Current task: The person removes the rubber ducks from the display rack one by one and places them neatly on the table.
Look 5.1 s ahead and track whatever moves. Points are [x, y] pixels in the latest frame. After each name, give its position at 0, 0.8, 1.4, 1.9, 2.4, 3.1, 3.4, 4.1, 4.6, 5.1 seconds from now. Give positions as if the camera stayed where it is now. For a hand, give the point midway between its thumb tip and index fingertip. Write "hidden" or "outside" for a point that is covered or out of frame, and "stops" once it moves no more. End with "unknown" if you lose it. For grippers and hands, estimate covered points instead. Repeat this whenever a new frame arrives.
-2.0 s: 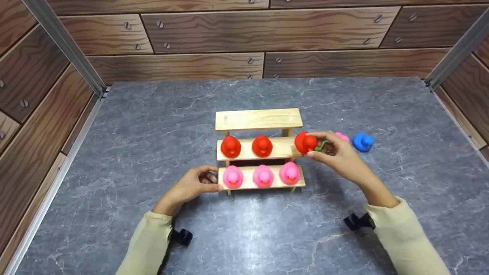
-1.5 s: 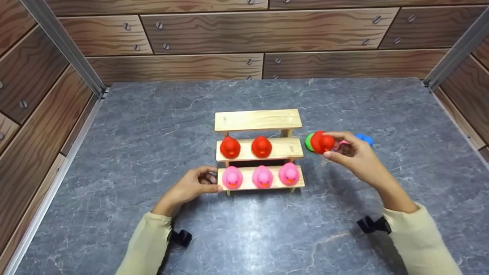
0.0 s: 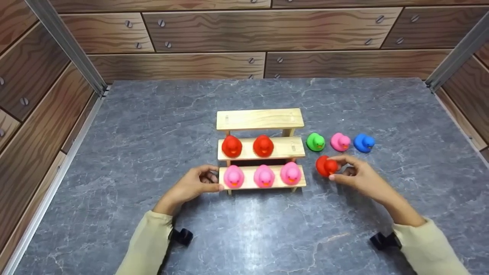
right hand: [333, 172] [332, 176] [331, 175] [329, 174] [329, 166] [307, 154] [291, 151] [273, 150] stops

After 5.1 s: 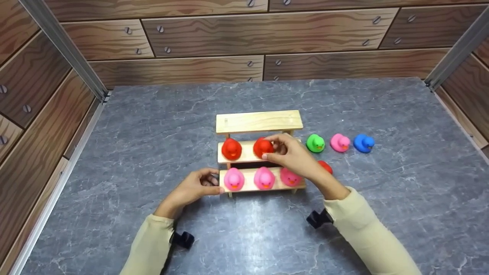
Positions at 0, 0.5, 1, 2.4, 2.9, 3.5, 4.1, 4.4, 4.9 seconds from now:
red rubber duck: [263, 148] [274, 145] [298, 141] [355, 162] [352, 168] [350, 172] stops
right hand: [270, 153] [282, 151] [307, 147] [362, 167] [358, 172] [357, 176] [358, 174] [363, 166] [357, 164]

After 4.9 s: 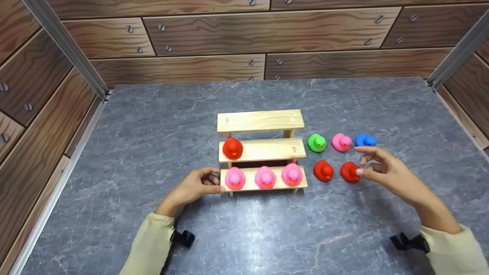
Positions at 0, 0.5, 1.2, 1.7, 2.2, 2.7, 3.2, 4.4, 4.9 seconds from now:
red rubber duck: [232, 148] [232, 148] [232, 148] [232, 148] [232, 148] [232, 148] [232, 148] [234, 149] [251, 145]
right hand: [358, 164] [344, 162] [313, 154] [286, 153] [262, 152] [247, 154] [241, 153] [241, 152] [259, 149]

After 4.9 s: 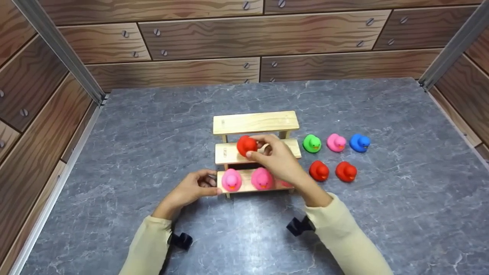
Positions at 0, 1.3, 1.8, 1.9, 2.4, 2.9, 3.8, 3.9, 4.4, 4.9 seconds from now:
red rubber duck: [247, 147] [311, 137] [338, 135] [341, 136] [357, 143] [378, 146] [379, 160] [379, 162] [374, 169] [371, 170]
right hand: [255, 150] [320, 142] [344, 141] [347, 142] [362, 149] [383, 153] [386, 166] [385, 167] [381, 172] [377, 173]

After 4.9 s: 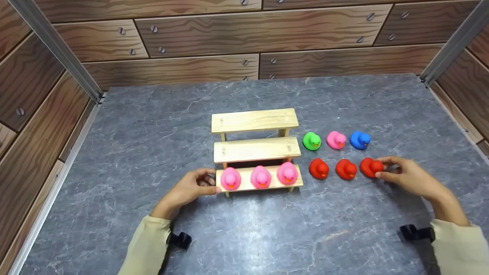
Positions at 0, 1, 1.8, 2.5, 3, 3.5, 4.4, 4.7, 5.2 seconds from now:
pink rubber duck: [287, 173] [287, 173] [287, 173] [287, 173] [287, 173] [287, 173] [287, 174] [290, 174] [305, 171]
right hand: [378, 170] [384, 165] [366, 157] [334, 166] [310, 172] [297, 178] [294, 178] [297, 179] [312, 176]

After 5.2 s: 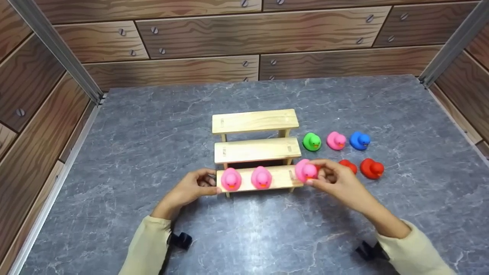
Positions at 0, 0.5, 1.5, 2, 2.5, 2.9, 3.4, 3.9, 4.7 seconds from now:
pink rubber duck: [306, 171] [324, 170] [330, 194] [328, 200] stops
right hand: [312, 177] [330, 175] [337, 198] [334, 203] [334, 204] [335, 205] [337, 195] [326, 185] [281, 184]

